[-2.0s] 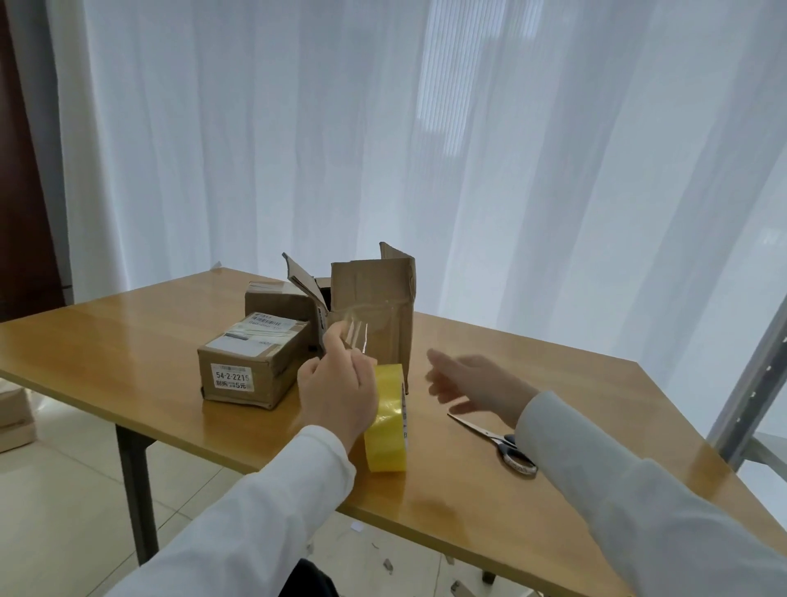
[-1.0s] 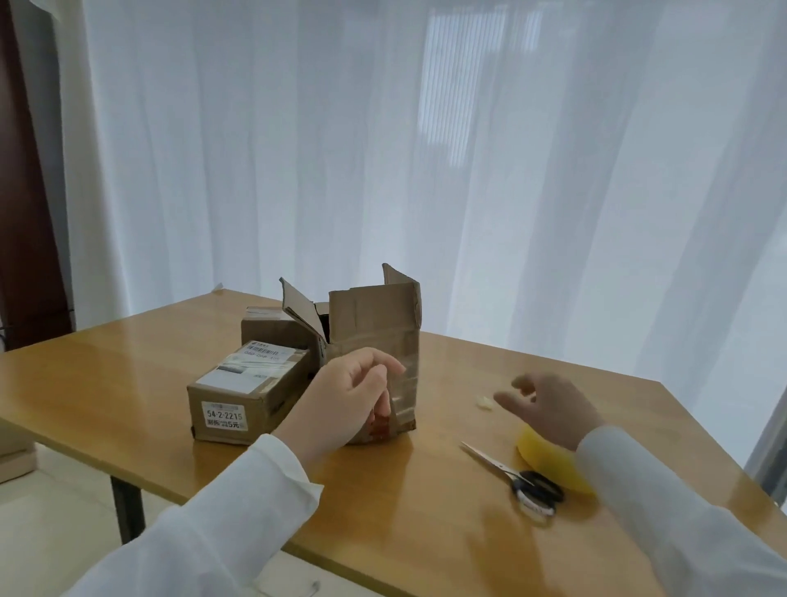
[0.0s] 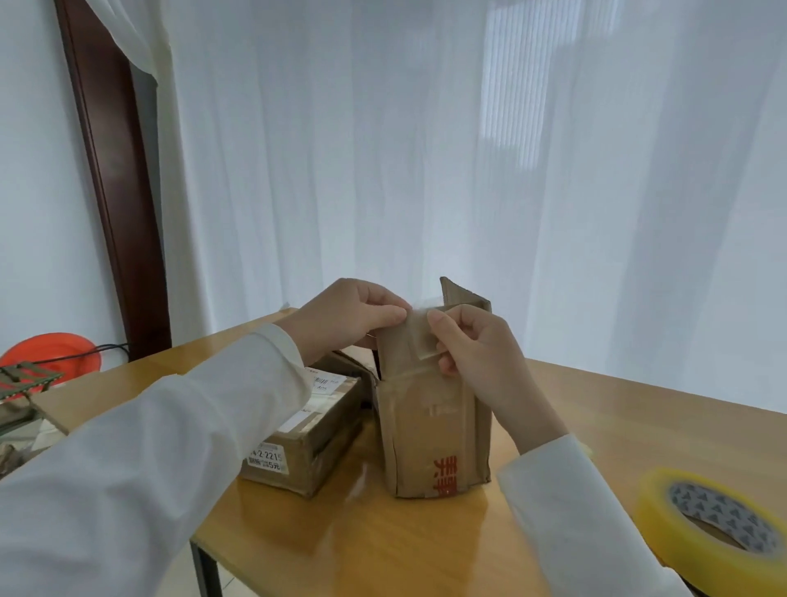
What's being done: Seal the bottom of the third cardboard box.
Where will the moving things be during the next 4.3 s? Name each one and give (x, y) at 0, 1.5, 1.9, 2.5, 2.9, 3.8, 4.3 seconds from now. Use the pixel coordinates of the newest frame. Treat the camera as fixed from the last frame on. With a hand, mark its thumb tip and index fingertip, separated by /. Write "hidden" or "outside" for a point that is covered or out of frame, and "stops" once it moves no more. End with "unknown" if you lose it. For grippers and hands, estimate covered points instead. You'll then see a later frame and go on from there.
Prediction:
large cardboard box with red print: (430, 406) (437, 409) (436, 411) (434, 404) (433, 402) (446, 410) (427, 399)
strip of clear tape: (422, 327) (414, 344) (415, 348) (417, 351) (416, 349) hidden hidden
left hand: (401, 311)/(411, 315) (413, 302)/(425, 318) (420, 310)/(424, 323) (408, 304)/(409, 315) (409, 315)/(404, 318) (449, 364)/(443, 380) (414, 368)/(402, 391)
right hand: (432, 308)/(433, 338) (420, 315)/(432, 354) (417, 315)/(431, 353) (408, 366)/(460, 394) (437, 336)/(469, 321) (426, 336)/(436, 341) (404, 393)/(409, 381)

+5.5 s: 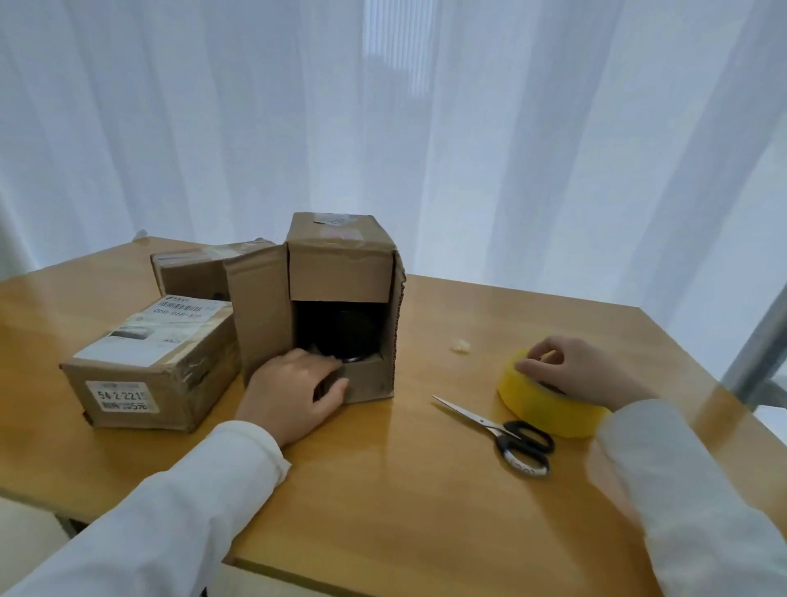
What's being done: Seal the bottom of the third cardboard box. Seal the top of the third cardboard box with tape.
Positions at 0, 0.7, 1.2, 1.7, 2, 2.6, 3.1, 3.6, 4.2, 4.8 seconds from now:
yellow roll of packing tape: (553, 396) (549, 389) (502, 369) (484, 375) (482, 377) (496, 357) (493, 367) (503, 380) (503, 380) (497, 401)
black-handled scissors: (504, 434) (504, 434) (504, 434) (504, 434) (504, 434) (504, 434) (504, 434) (516, 450) (508, 325) (641, 473)
left hand: (346, 378)/(341, 370) (491, 371)/(491, 346) (513, 403)/(479, 323) (453, 346)/(447, 331) (445, 348)/(450, 352) (446, 347)/(449, 350) (429, 352)/(431, 354) (415, 376)/(429, 373) (497, 344)/(501, 358) (518, 269)/(519, 299)
right hand: (513, 364)/(528, 363) (513, 357)/(549, 386) (483, 338)/(493, 369) (472, 352)/(483, 379) (470, 359)/(487, 385) (466, 359)/(507, 375) (474, 366)/(488, 337) (537, 460)/(552, 449) (503, 333)/(495, 348) (708, 482)/(578, 516)

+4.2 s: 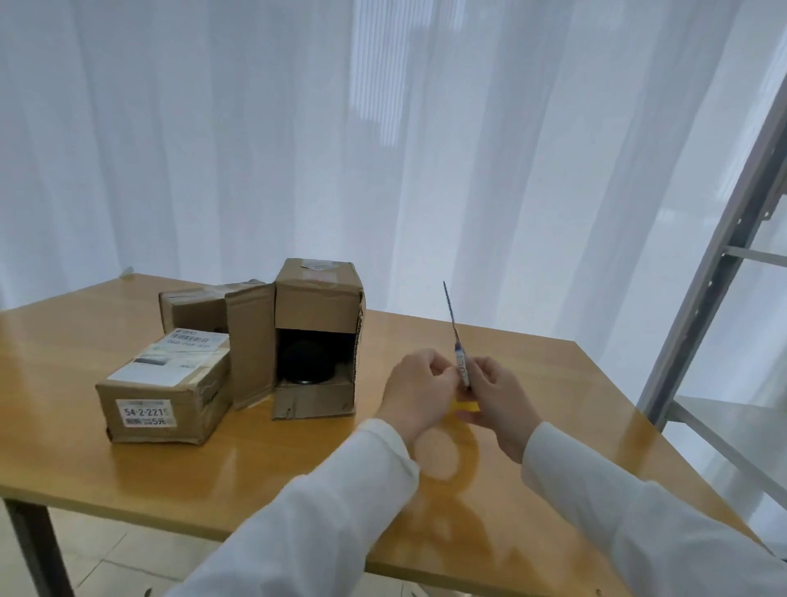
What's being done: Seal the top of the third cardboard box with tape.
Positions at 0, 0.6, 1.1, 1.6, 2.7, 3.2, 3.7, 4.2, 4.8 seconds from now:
yellow roll of packing tape: (461, 400) (451, 407) (450, 410) (426, 409) (410, 413) (411, 415) (423, 414) (387, 421) (366, 421)
black-handled scissors: (459, 351) (530, 435) (502, 406) (459, 410) hidden hidden (489, 440) stops
strip of clear tape: hidden (467, 345) (453, 343) (416, 264) (375, 340) (379, 341) hidden hidden hidden
left hand: (451, 366)/(455, 376) (464, 310)/(467, 332) (445, 302)/(454, 333) (394, 249)/(414, 250) (364, 342)/(376, 331) (375, 343)/(382, 333) (369, 372)/(373, 367) (379, 347)/(379, 359) (355, 369)/(353, 375)
right hand: (456, 358)/(451, 369) (562, 435)/(503, 479) (531, 390)/(467, 445) (482, 409)/(443, 434) (395, 368)/(411, 356) (400, 369)/(411, 372) (405, 398)/(413, 368) (402, 423)/(400, 404) (379, 451)/(373, 427)

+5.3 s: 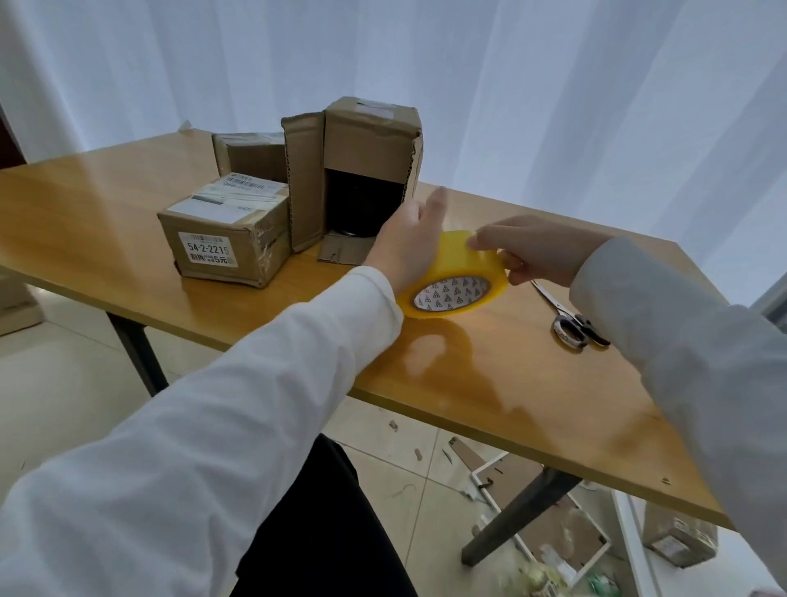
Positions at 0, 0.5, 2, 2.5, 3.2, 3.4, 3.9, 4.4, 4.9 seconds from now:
yellow roll of packing tape: (451, 276) (445, 273) (456, 275) (448, 268) (452, 266) (443, 269) (440, 270) (453, 267) (433, 284)
left hand: (442, 186)/(443, 222) (431, 185)/(431, 232) (447, 191)/(439, 246) (426, 195)/(428, 243) (435, 197)/(436, 243) (419, 199)/(423, 241) (414, 198)/(416, 240) (426, 204)/(426, 229) (394, 212)/(408, 217)
right hand: (465, 244)/(475, 256) (455, 245)/(451, 247) (469, 249)/(453, 240) (464, 230)/(466, 230) (488, 220)/(488, 236) (452, 232)/(463, 234) (465, 218)/(466, 229) (510, 234)/(502, 236) (453, 285)/(444, 263)

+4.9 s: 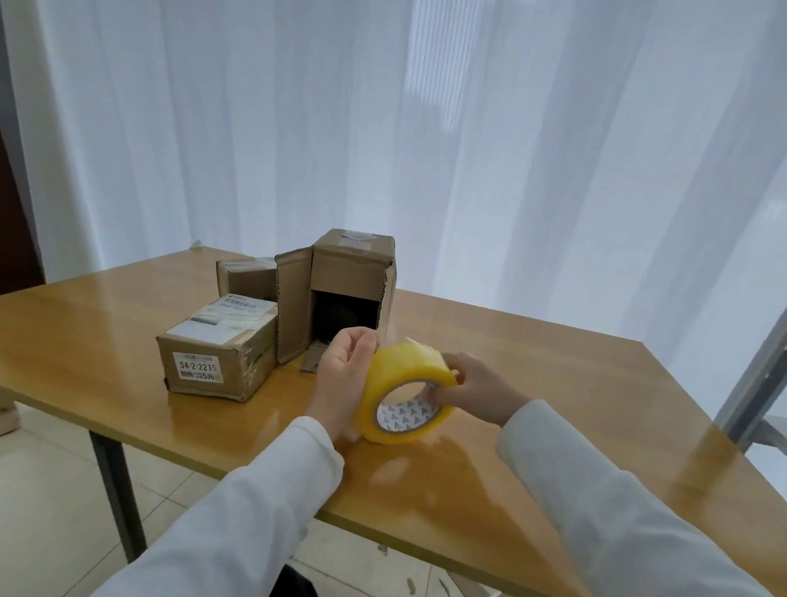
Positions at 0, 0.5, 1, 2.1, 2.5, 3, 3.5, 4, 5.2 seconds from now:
large cardboard box with red print: (346, 294) (346, 294) (346, 294) (361, 300) (365, 300) (366, 300) (367, 301) (367, 300) (361, 298)
yellow roll of packing tape: (407, 394) (538, 386) stops
strip of clear tape: hidden (331, 354) (316, 336) (335, 352) (335, 361) (333, 363) (336, 364) (338, 366) hidden
left hand: (368, 332)/(380, 335) (308, 344)/(321, 349) (288, 332)/(309, 333) (312, 338)/(306, 357) (316, 339)/(308, 355) (317, 338)/(313, 351) (316, 338)/(312, 352) (315, 338)/(308, 354) (310, 335)/(312, 344)
right hand: (420, 399)/(416, 375) (509, 399)/(546, 380) (321, 337)/(319, 349) (345, 338)/(340, 341) (340, 343)/(338, 354) (336, 352)/(340, 365) (337, 355)/(348, 360) (339, 357)/(355, 358) (332, 358)/(341, 338)

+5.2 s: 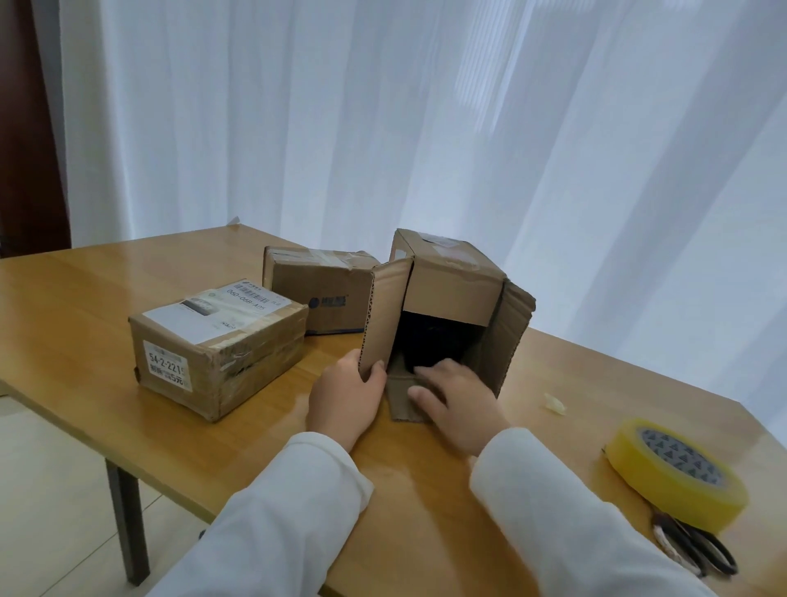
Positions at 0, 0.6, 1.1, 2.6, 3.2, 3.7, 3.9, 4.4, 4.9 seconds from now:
large cardboard box with red print: (443, 318) (462, 331) (597, 460) (509, 439) (453, 412) (459, 416) (458, 417) (452, 420) (452, 420)
yellow roll of packing tape: (675, 474) (675, 474) (675, 474) (675, 474) (675, 474) (732, 373) (624, 231) (495, 276) (480, 281)
left hand: (377, 356)/(377, 367) (394, 366)/(390, 366) (481, 333)/(514, 355) (533, 321)/(490, 325) (449, 309)/(434, 287) (453, 308)/(436, 290) (445, 305)/(434, 296) (396, 184)/(411, 222) (450, 184)/(428, 201)
right hand: (405, 390)/(411, 363) (506, 356)/(534, 359) (620, 258)/(612, 303) (476, 312)/(466, 296) (625, 351)/(644, 383) (713, 311)/(705, 353) (677, 177)/(635, 208) (550, 216)/(514, 254) (531, 201)/(498, 252)

